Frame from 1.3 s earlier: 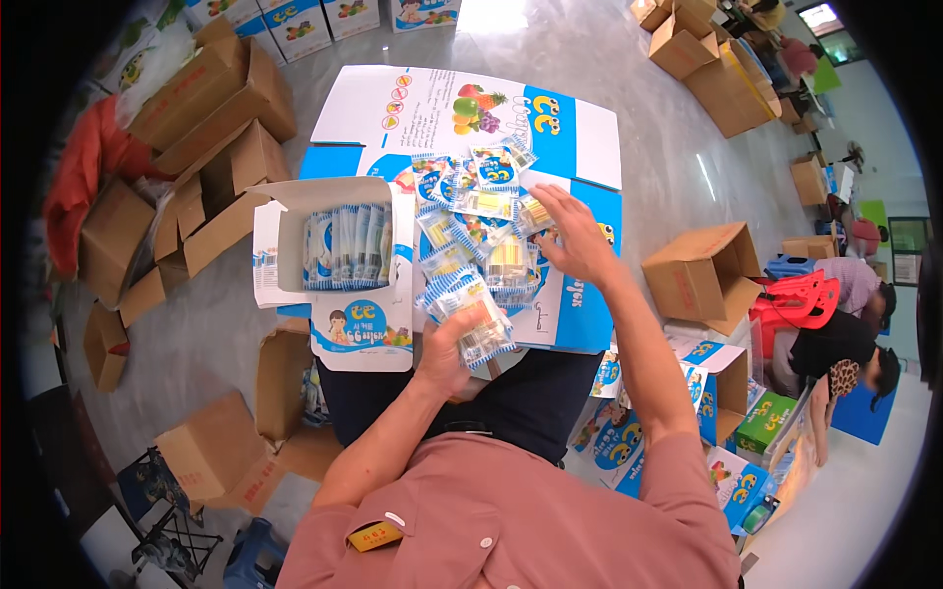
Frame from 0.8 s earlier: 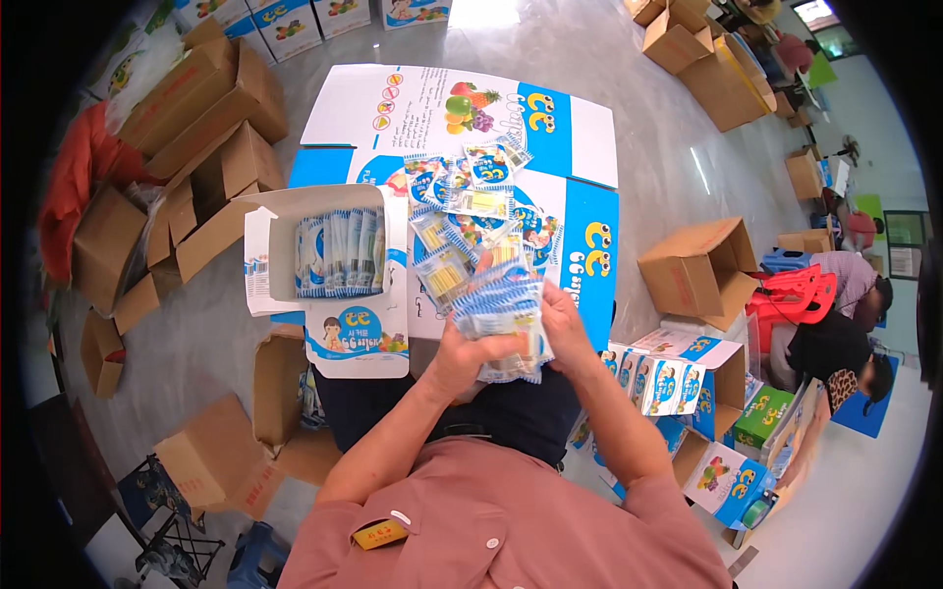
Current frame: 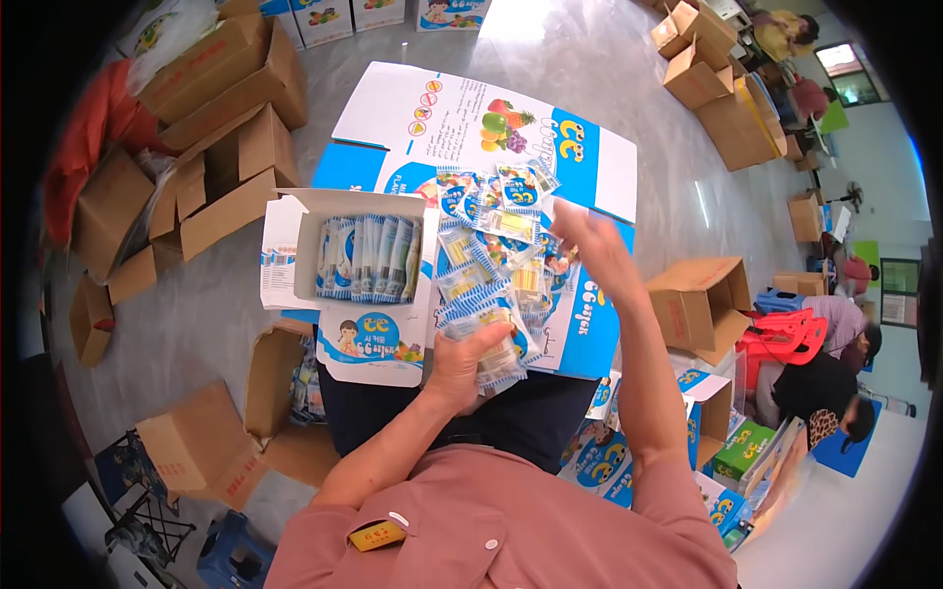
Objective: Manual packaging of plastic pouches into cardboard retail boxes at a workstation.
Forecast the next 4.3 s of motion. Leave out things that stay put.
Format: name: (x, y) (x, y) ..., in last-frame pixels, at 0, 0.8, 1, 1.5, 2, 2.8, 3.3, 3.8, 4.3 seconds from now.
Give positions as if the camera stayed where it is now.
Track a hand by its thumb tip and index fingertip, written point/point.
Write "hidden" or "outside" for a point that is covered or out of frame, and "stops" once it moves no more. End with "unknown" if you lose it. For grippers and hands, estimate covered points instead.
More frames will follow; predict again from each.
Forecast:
stack of blue-edged plastic pouches: (483, 336) (480, 336) (481, 334) (491, 343) (490, 341) (495, 336) (502, 320) (595, 319) (590, 344)
pouch with blue logo: (519, 188) (519, 188) (505, 189) (506, 213) (574, 174) (583, 191) (612, 242) hidden hidden
clear pouch with yellow contents: (511, 224) (511, 224) (511, 224) (511, 224) (511, 224) (529, 189) (612, 218) hidden hidden
left hand: (503, 332)/(498, 306) (491, 338)/(498, 313) (491, 336)/(497, 311) (501, 345)/(509, 325) (499, 343)/(505, 324) (507, 335)/(514, 314) (523, 331)/(523, 301) (594, 349)/(592, 308) (575, 379)/(581, 303)
right hand: (554, 212)/(550, 220) (513, 201)/(516, 169) (509, 206)/(507, 167) (514, 236)/(510, 196) (574, 204)/(566, 179) (575, 205)/(578, 181) (600, 245)/(602, 229) (650, 306)/(603, 286) (643, 353)/(609, 309)

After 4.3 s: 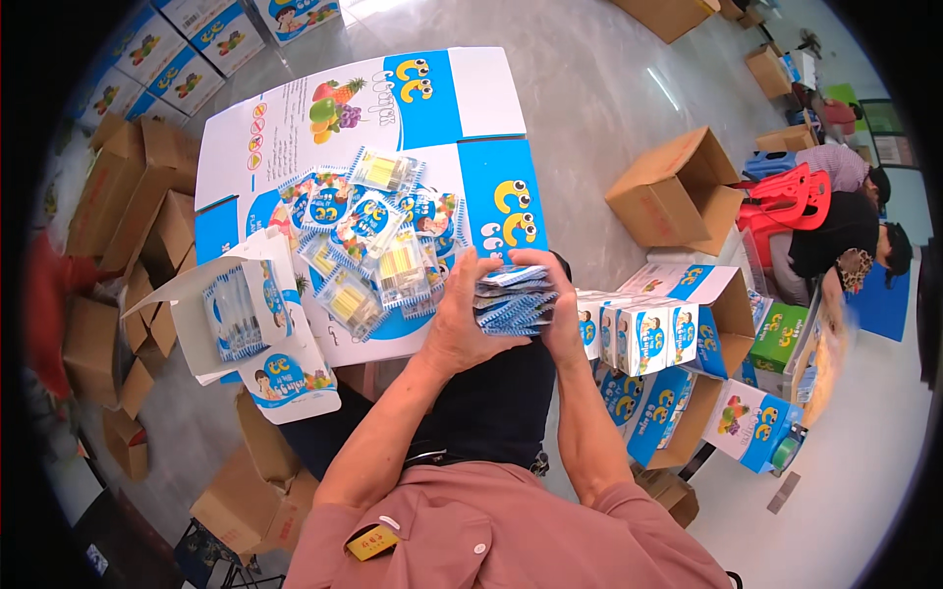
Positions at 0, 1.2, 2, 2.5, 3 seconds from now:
stack of blue-edged plastic pouches: (513, 299) (204, 365) (236, 286) (238, 295) (245, 289)
left hand: (521, 340)/(482, 256) (251, 394)/(177, 348) (249, 309)/(185, 294) (259, 311)/(211, 284) (262, 298)/(229, 271)
right hand: (575, 294)/(525, 248) (304, 297)/(319, 236) (262, 293)/(264, 247) (260, 288)/(276, 245) (270, 264)/(285, 255)

